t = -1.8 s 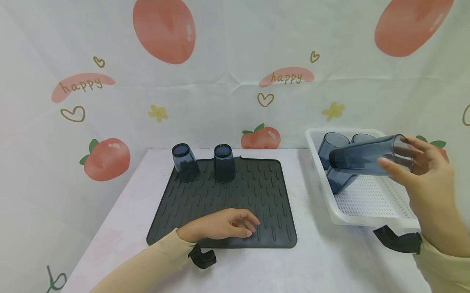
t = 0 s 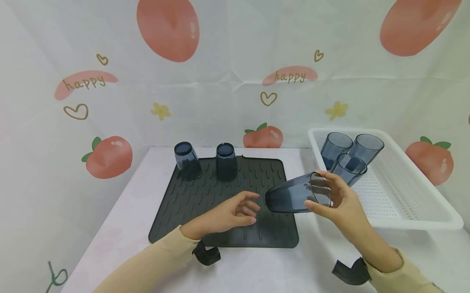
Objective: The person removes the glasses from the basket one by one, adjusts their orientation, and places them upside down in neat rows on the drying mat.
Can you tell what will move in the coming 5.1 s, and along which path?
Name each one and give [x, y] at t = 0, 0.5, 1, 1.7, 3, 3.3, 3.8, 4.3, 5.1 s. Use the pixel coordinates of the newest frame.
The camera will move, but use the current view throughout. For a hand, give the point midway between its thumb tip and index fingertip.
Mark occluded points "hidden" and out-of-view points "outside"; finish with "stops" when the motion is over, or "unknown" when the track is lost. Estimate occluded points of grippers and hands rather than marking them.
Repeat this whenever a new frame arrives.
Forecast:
blue translucent glass: [297, 195] [291, 200] [290, 202] [288, 202] [282, 201] [281, 203] [279, 208] [276, 208] [267, 205]
left hand: [256, 209] [266, 200] [272, 203] [273, 206] [265, 204] [263, 204] [261, 205] [258, 203] [252, 197]
right hand: [310, 188] [302, 195] [302, 196] [302, 195] [298, 198] [297, 200] [299, 201] [312, 197] [301, 223]

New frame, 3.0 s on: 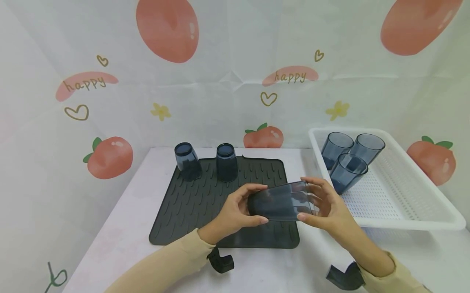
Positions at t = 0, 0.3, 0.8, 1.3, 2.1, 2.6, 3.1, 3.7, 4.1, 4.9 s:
blue translucent glass: [283, 202] [281, 204] [280, 208] [276, 208] [267, 206] [265, 204] [263, 202] [261, 198] [261, 191] [263, 172]
left hand: [265, 205] [263, 205] [261, 205] [258, 204] [252, 198] [252, 194] [251, 193] [255, 189] [255, 182] [263, 163]
right hand: [298, 198] [297, 201] [299, 202] [312, 198] [301, 223] [292, 244] [287, 263] stops

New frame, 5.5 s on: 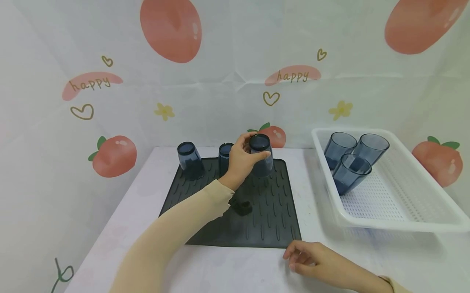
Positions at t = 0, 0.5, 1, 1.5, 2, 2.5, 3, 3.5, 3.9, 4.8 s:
blue translucent glass: [261, 155] [265, 160] stops
left hand: [261, 143] [266, 149] [267, 153] [268, 153] [268, 154] [268, 154] [268, 153] [269, 153] [265, 148] [257, 165]

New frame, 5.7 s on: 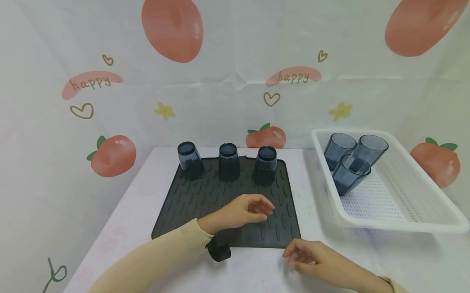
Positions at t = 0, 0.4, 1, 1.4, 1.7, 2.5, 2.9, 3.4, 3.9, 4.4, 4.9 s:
left hand: [269, 216] [268, 226] [267, 227] [267, 226] [268, 226] [269, 228] stops
right hand: [286, 264] [288, 254] [306, 213] [352, 169] [374, 141] [381, 127] [371, 141] [362, 152] [356, 159] [353, 163] [351, 166]

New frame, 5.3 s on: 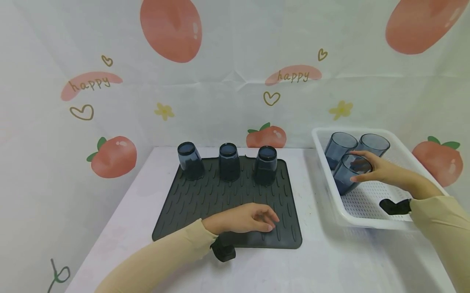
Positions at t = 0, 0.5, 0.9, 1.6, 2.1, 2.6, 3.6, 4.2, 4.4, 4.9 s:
blue translucent glass: [351, 174] [351, 175] [353, 175] [362, 171] [368, 162] [371, 156] [352, 155] [329, 163] [322, 167] [306, 179]
right hand: [352, 167] [351, 167] [354, 169] [367, 161] [374, 151] [383, 143] [371, 147] [348, 157] [340, 162] [324, 174]

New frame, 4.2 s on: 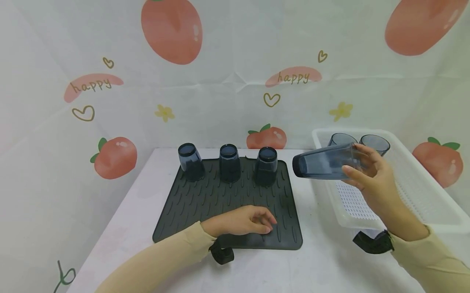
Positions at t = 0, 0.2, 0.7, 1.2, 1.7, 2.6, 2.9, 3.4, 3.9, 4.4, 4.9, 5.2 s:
blue translucent glass: [329, 164] [323, 167] [307, 180] [299, 190] [294, 196] [288, 199] [287, 198] [283, 196] [277, 196] [264, 196] [259, 195] [257, 194]
left hand: [271, 231] [270, 231] [268, 229] [265, 217] [267, 198] [274, 204] [273, 204] [268, 199] [259, 192] [249, 186] [246, 182] [245, 181]
right hand: [348, 158] [340, 163] [324, 175] [313, 185] [308, 190] [303, 192] [302, 192] [300, 192] [296, 197] [294, 210] [291, 231] [293, 240]

